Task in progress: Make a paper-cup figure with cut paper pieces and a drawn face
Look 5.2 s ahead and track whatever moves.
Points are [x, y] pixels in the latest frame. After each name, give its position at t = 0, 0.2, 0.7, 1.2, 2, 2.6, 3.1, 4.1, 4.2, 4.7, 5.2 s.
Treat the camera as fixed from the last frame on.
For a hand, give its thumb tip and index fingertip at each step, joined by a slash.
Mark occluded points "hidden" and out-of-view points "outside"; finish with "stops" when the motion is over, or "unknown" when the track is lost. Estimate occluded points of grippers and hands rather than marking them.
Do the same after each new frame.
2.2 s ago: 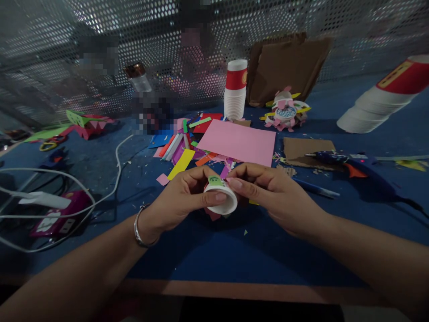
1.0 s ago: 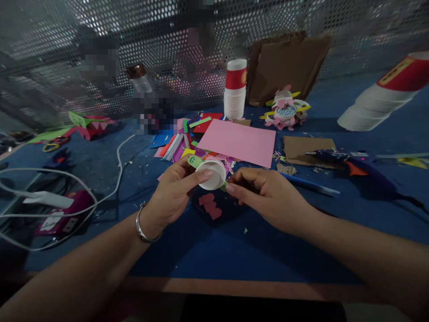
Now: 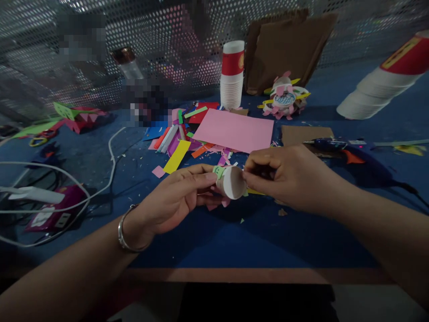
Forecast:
small white paper-cup figure with green and pink pieces: [231, 182] [240, 191] [236, 209] [230, 205] [216, 178] [213, 173] [224, 198] [234, 205] [234, 204] [225, 181] [216, 168]
blue pen: [315, 178] [315, 178] [315, 178] [315, 178] [315, 178] [315, 178] [315, 178] [285, 165] [283, 165] [280, 148] [256, 199]
left hand: [222, 174]/[224, 177] [225, 181]/[228, 173] [225, 212]/[227, 171] [236, 219]/[234, 205] [224, 193]/[211, 170] [222, 188]/[205, 161] [229, 211]/[223, 191] [235, 220]/[231, 206] [235, 218]/[231, 204] [231, 194]/[218, 172] [218, 178]/[205, 160]
right hand: [243, 175]/[252, 185] [250, 184]/[261, 190] [246, 197]/[258, 203] [241, 196]/[248, 201] [251, 154]/[247, 150] [235, 180]/[234, 178] [240, 191]/[237, 192] [287, 165]/[293, 166] [289, 167]/[293, 169] [279, 159]/[290, 154] [257, 201]/[260, 203]

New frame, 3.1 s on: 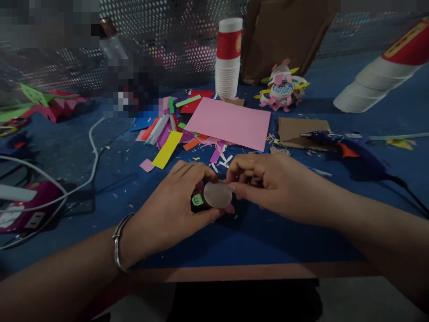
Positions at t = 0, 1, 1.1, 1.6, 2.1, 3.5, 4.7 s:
small white paper-cup figure with green and pink pieces: [217, 194] [228, 201] [228, 200] [219, 175] [210, 161] [230, 197] [228, 194]
blue pen: [318, 172] [282, 158] [279, 159] [279, 139] [252, 195] hidden [302, 184]
left hand: [222, 207]/[216, 186] [229, 216]/[225, 202] [229, 215]/[225, 200] [225, 190]/[211, 166] [211, 172]/[197, 153] [236, 212]/[227, 186] [237, 210]/[222, 170]
right hand: [235, 186]/[231, 188] [284, 158]/[289, 160] [286, 161]/[290, 163] [277, 152]/[289, 146] [253, 198]/[257, 199] unknown

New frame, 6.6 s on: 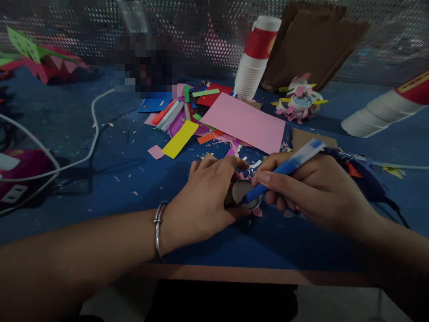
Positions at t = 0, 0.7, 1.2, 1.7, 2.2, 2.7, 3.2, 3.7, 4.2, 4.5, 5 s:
blue pen: [283, 171] [323, 177] [325, 190] [310, 174] [313, 176] [309, 183] [315, 183] [321, 176] [324, 172] [319, 174] [311, 176]
right hand: [249, 177]/[261, 197] [277, 173]/[272, 179] [275, 180]/[272, 187] [270, 176]/[278, 197] [269, 172]/[273, 188] [266, 181]/[269, 194] [271, 183]/[273, 196] [277, 177]/[284, 192] [281, 172]/[285, 187] [276, 172]/[280, 185] [270, 174]/[271, 185]

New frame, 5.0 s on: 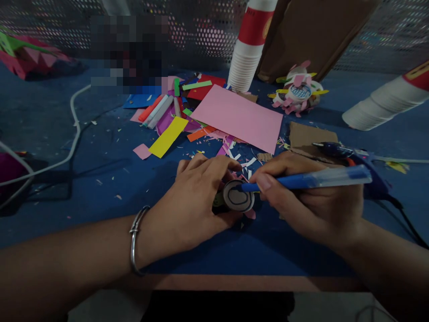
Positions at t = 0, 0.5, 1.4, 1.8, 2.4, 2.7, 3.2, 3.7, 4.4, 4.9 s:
blue pen: [304, 181] [312, 183] [312, 195] [313, 187] [322, 191] [318, 183] [321, 190] [320, 188] [312, 192] [309, 192]
right hand: [259, 177]/[259, 191] [265, 177]/[262, 190] [264, 188]/[262, 204] [266, 178]/[264, 194] [268, 185]/[269, 205] [268, 178]/[271, 196] [267, 186]/[270, 208] [271, 181]/[270, 198] [262, 183]/[262, 202] [258, 185]/[256, 197]

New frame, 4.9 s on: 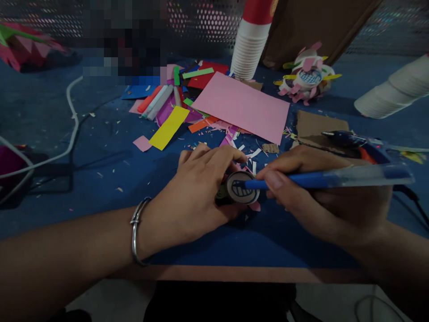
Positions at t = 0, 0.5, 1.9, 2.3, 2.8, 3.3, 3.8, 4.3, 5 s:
blue pen: [326, 179] [346, 180] [339, 189] [331, 187] [344, 183] [337, 179] [348, 182] [350, 184] [324, 181]
right hand: [266, 174]/[265, 186] [281, 171]/[284, 191] [275, 182]/[274, 198] [271, 181]/[270, 196] [286, 174]/[289, 196] [276, 168]/[276, 183] [284, 169]/[287, 190] [284, 173]/[281, 188] [267, 172]/[264, 185]

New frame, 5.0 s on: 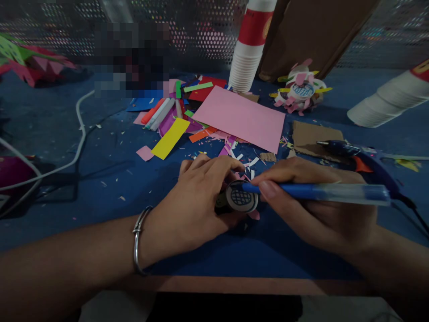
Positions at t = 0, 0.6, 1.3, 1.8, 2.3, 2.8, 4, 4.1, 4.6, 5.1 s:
blue pen: [314, 191] [308, 195] [322, 189] [328, 179] [327, 179] [331, 176] [330, 178] [328, 179] [317, 178] [316, 180]
right hand: [262, 182]/[259, 194] [257, 189]/[260, 206] [268, 184]/[271, 208] [274, 179]/[278, 202] [277, 182]/[285, 208] [278, 176]/[285, 199] [273, 170]/[274, 186] [273, 172]/[274, 187] [268, 174]/[270, 189] [265, 174]/[261, 189]

